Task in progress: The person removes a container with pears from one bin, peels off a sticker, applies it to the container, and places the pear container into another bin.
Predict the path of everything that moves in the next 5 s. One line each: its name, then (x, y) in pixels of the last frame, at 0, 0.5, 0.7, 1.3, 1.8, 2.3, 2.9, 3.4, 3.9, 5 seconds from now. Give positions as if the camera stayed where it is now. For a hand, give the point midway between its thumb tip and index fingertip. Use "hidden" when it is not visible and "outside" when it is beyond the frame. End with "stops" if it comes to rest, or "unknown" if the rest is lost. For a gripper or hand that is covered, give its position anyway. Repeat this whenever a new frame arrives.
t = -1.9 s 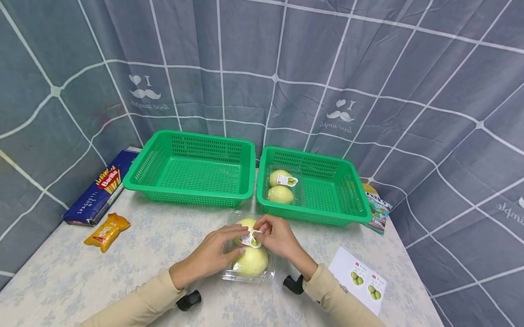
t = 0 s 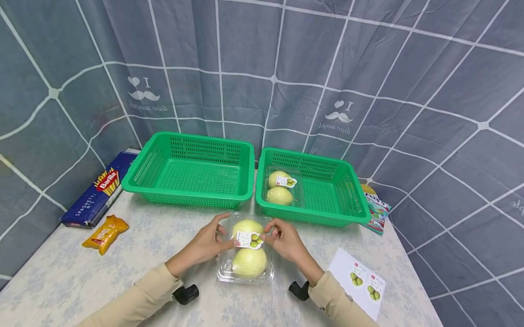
clear plastic container with two pears: (248, 249) (248, 249) (248, 249) (247, 251) (248, 252) (253, 252) (268, 241) (294, 213) (320, 195) (328, 188)
left hand: (231, 228) (223, 230) (220, 233) (223, 236) (225, 236) (229, 234) (241, 223) (270, 197) (297, 180) (308, 174)
right hand: (260, 235) (267, 232) (270, 234) (269, 242) (270, 245) (278, 246) (293, 234) (317, 207) (337, 189) (346, 183)

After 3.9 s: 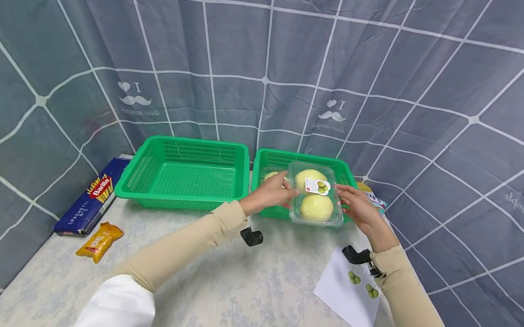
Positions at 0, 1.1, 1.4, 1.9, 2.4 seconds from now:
clear plastic container with two pears: (314, 194) (323, 187) (321, 190) (321, 195) (321, 196)
left hand: (291, 180) (303, 174) (306, 182) (316, 185) (316, 183)
right hand: (332, 188) (341, 182) (340, 184) (335, 190) (331, 193)

